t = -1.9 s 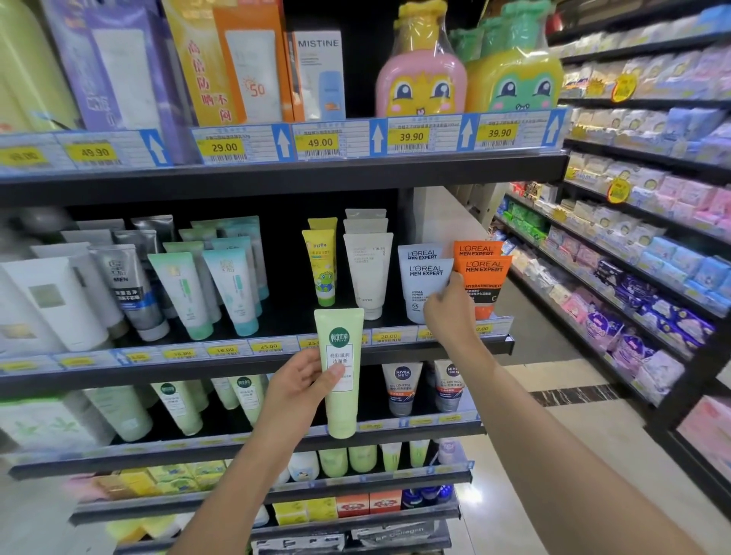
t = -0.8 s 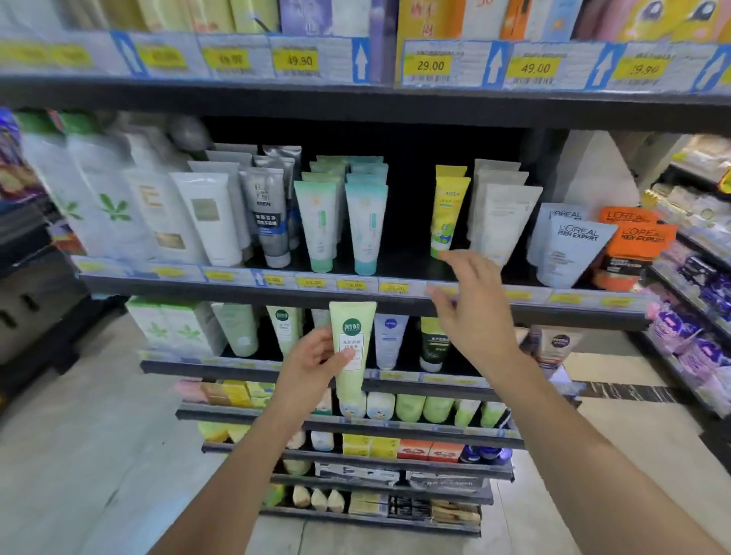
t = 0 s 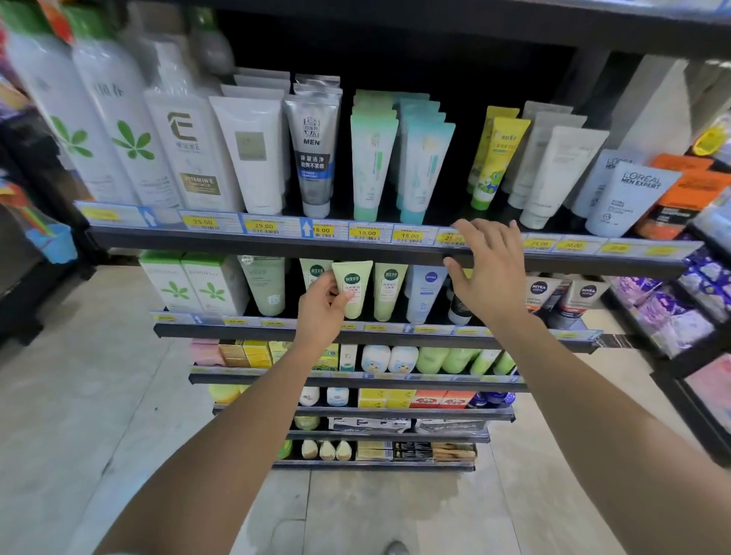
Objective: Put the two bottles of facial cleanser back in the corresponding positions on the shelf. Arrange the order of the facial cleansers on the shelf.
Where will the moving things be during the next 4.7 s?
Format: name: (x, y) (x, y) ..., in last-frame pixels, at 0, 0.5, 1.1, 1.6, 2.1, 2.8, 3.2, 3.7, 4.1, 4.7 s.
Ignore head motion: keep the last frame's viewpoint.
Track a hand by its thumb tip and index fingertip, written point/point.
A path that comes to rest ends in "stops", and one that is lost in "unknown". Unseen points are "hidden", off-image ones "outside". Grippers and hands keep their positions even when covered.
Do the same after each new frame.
left hand: (349, 290)/(350, 278) (347, 294)/(348, 290) (343, 311)/(339, 282) (347, 310)/(342, 293) (342, 313)/(338, 297) (293, 244)/(285, 207) stops
right hand: (451, 258)/(461, 226) (451, 256)/(461, 224) (452, 257)/(461, 225) (452, 257)/(461, 225) (450, 257)/(461, 224) (450, 257)/(463, 225) (409, 276)/(419, 263) (343, 303)/(365, 300) (343, 299)/(364, 296) (340, 298)/(364, 292)

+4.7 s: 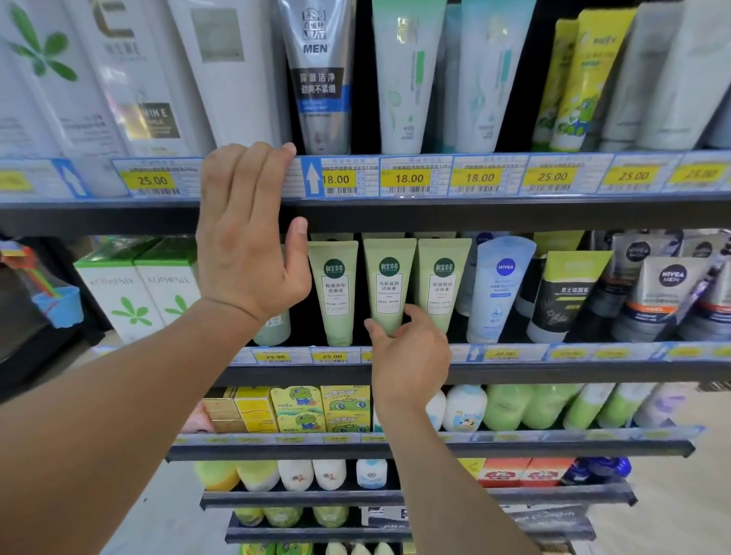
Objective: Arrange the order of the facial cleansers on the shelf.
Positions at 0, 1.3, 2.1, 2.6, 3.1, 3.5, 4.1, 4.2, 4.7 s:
light green cleanser tube with round dark green logo: (388, 283) (410, 301) stops
light blue Nivea tube: (498, 288) (497, 287) (492, 281) (492, 280) (494, 281) (504, 272) stops
left hand: (297, 210)/(280, 150) (299, 211)/(280, 150) (463, 216)/(443, 146) (465, 219)/(442, 150) (464, 222)/(443, 150) (461, 222)/(440, 151) (454, 226)/(440, 153) (453, 226)/(441, 153) (467, 214)/(443, 152)
right hand: (368, 314)/(403, 304) (481, 317)/(528, 316) (470, 315)/(495, 325) (475, 318)/(495, 325) (476, 320)/(501, 323) (552, 318)/(607, 317) (543, 309)/(573, 318) (544, 309)/(573, 319) (575, 307)/(605, 313)

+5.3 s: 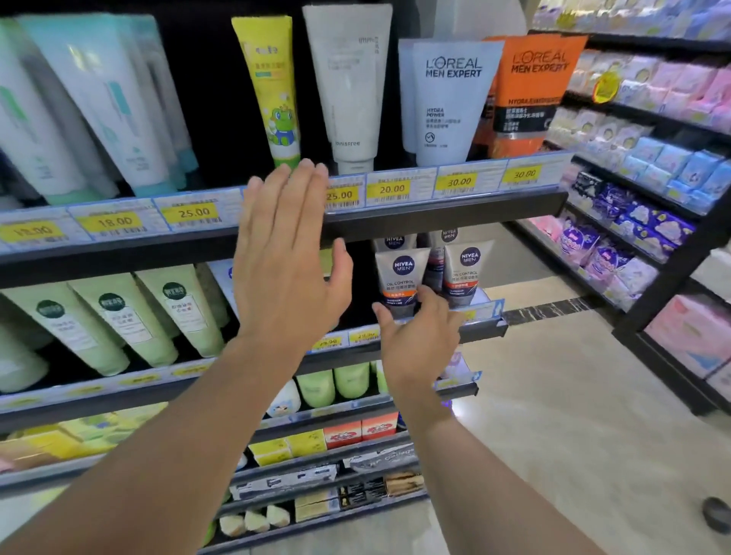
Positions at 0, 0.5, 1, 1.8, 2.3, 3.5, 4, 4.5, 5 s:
orange L'Oreal Men Expert tube: (532, 95) (532, 95) (532, 95) (532, 95) (532, 95) (532, 95) (532, 95) (532, 95) (520, 108)
left hand: (331, 234)/(312, 165) (357, 225)/(333, 167) (354, 230)/(333, 171) (354, 233)/(337, 176) (351, 232)/(336, 176) (361, 220)/(341, 176) (354, 230)/(339, 176) stops
right hand: (380, 301)/(423, 288) (389, 298)/(422, 290) (388, 295)/(418, 285) (449, 285)/(474, 279) (442, 286)/(467, 282) (409, 138)/(480, 132) (427, 146)/(476, 133) (431, 139)/(477, 131) (493, 127)/(571, 122)

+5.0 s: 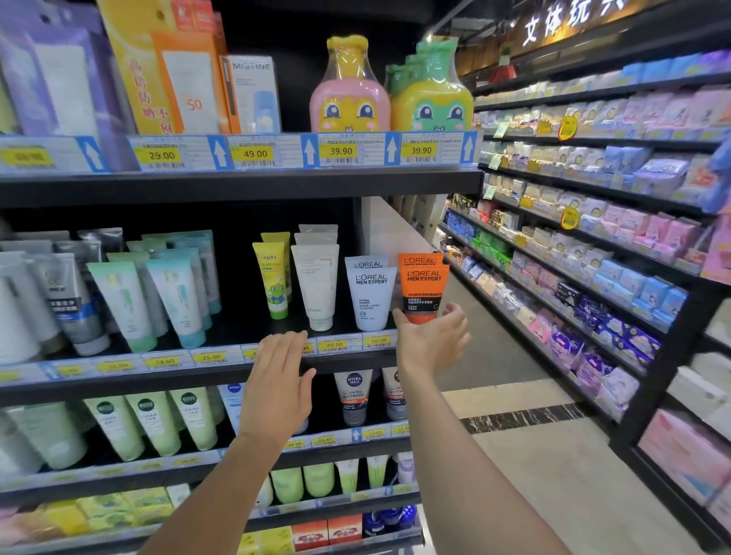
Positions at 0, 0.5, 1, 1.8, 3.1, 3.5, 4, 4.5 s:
left hand: (309, 371)/(300, 336) (310, 370)/(301, 336) (305, 373)/(298, 331) (22, 402)/(39, 365) outside outside outside outside
right hand: (401, 308)/(452, 306) (407, 312)/(442, 311) (381, 310)/(419, 311) (150, 322)/(181, 312) outside/(31, 323) (16, 338)/(48, 322) (62, 391)/(90, 371) (27, 468)/(66, 446)

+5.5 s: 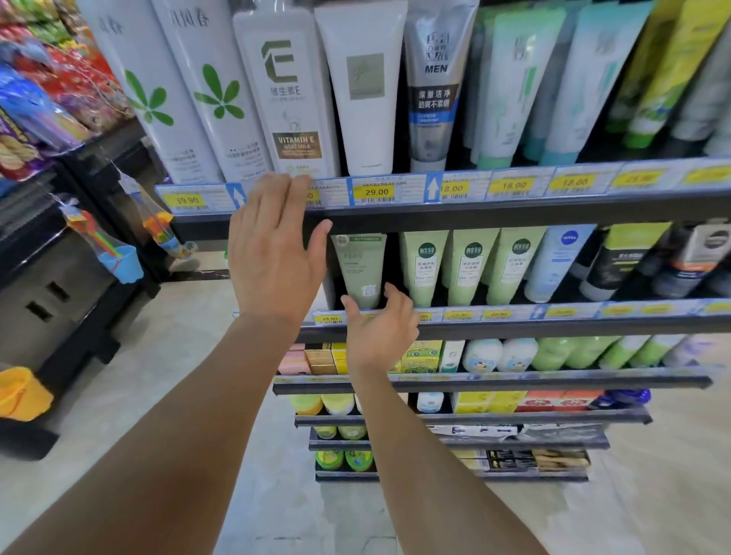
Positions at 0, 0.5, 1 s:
right hand: (348, 293)/(389, 284) (417, 283)/(447, 285) (416, 287)/(441, 285)

